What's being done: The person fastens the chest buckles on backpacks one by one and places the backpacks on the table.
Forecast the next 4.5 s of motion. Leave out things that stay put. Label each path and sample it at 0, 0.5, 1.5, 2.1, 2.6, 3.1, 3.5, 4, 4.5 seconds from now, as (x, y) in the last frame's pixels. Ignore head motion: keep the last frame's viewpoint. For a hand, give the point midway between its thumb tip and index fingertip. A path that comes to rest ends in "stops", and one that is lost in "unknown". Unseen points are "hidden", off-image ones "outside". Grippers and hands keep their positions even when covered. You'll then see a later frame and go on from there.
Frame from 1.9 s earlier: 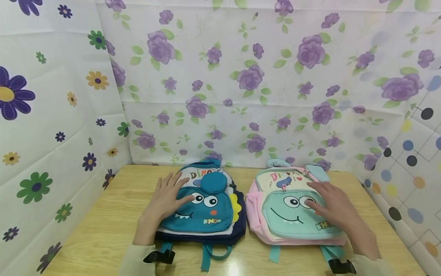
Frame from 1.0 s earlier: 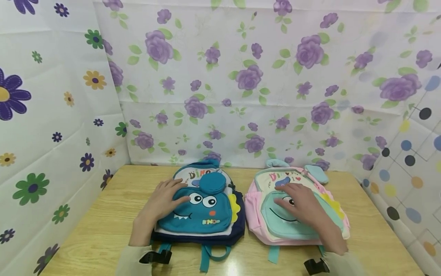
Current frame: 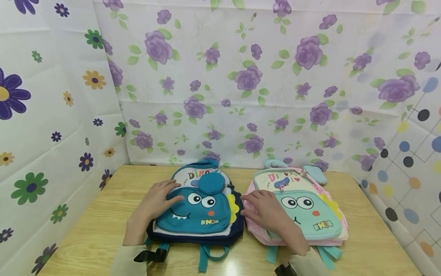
teal and navy dinosaur backpack: (201, 205) (201, 205) (201, 205) (197, 204) (197, 204) (197, 202) (196, 199) (197, 197) (197, 195)
left hand: (181, 189) (176, 188) (169, 189) (168, 190) (167, 186) (165, 178) (163, 172) (162, 166) (162, 165)
right hand: (238, 203) (232, 207) (228, 211) (229, 212) unknown

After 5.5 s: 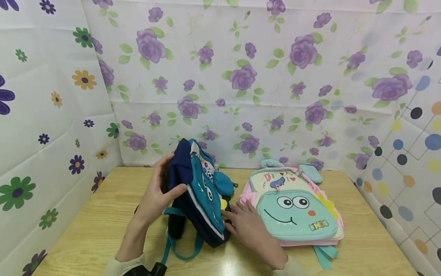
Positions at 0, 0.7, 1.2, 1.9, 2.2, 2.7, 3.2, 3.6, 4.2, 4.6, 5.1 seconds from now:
teal and navy dinosaur backpack: (199, 192) (203, 193) (213, 194) (222, 192) (227, 192) (235, 192) (241, 191) (246, 189) stops
left hand: (177, 167) (187, 172) (198, 174) (217, 167) (227, 166) (243, 166) (259, 169) (270, 172) (262, 175) (221, 172) (202, 181)
right hand: (219, 215) (224, 210) (229, 197) (248, 182) (252, 180) (260, 175) (266, 172) (273, 168) stops

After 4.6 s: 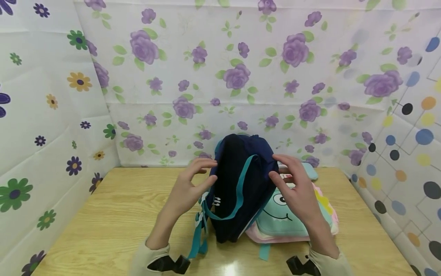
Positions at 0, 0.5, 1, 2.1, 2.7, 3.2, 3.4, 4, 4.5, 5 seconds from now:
teal and navy dinosaur backpack: (241, 186) (241, 186) (240, 186) (237, 187) (234, 189) (230, 192) (224, 195) (206, 199) (197, 202) (198, 201)
left hand: (215, 170) (197, 180) (197, 188) (202, 194) (200, 193) (196, 192) (193, 192) (178, 192) (170, 193) (171, 195)
right hand: (268, 164) (268, 165) (268, 165) (265, 167) (262, 170) (258, 175) (256, 180) (236, 197) (230, 209) (232, 213)

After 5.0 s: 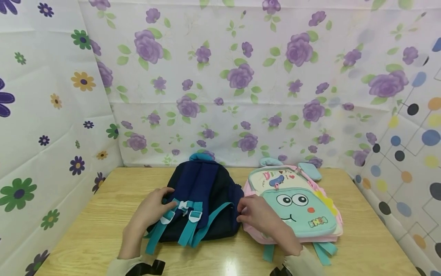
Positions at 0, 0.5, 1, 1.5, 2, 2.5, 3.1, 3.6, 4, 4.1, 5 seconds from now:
left hand: (174, 195) (178, 194) (184, 199) (185, 199) (185, 199) (185, 199) (188, 208) (184, 204) (183, 192) (184, 190) (190, 188)
right hand: (235, 213) (237, 207) (222, 202) (201, 197) (187, 200) (187, 205) (191, 202) (197, 198) (202, 194) (204, 194) (206, 190)

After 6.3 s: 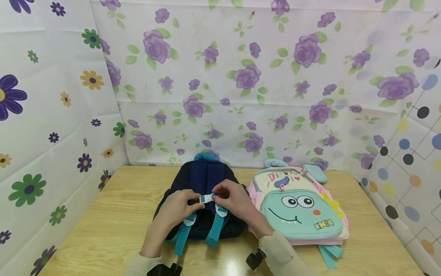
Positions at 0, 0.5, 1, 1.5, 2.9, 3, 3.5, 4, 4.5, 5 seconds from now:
left hand: (202, 201) (203, 201) (204, 200) (199, 202) (227, 202) (232, 203) (250, 208) (257, 210) (262, 216) (263, 218)
right hand: (211, 193) (214, 195) (232, 196) (217, 214) (271, 197) (273, 196) (285, 192) (299, 189) (309, 189) (316, 191)

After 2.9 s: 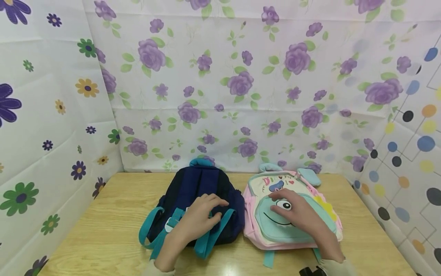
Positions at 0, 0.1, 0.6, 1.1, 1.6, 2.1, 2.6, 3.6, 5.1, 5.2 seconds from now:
pink and mint dinosaur backpack: (289, 209) (289, 209) (289, 209) (289, 209) (289, 209) (290, 210) (290, 210) (291, 209) (306, 202) (308, 200)
left hand: (222, 206) (227, 207) (245, 212) (252, 213) (257, 220) (258, 222) (258, 224) (258, 223) (273, 219) (274, 218)
right hand: (265, 200) (267, 200) (279, 196) (293, 192) (303, 192) (310, 194) (317, 197) (316, 198) (336, 183) (338, 182)

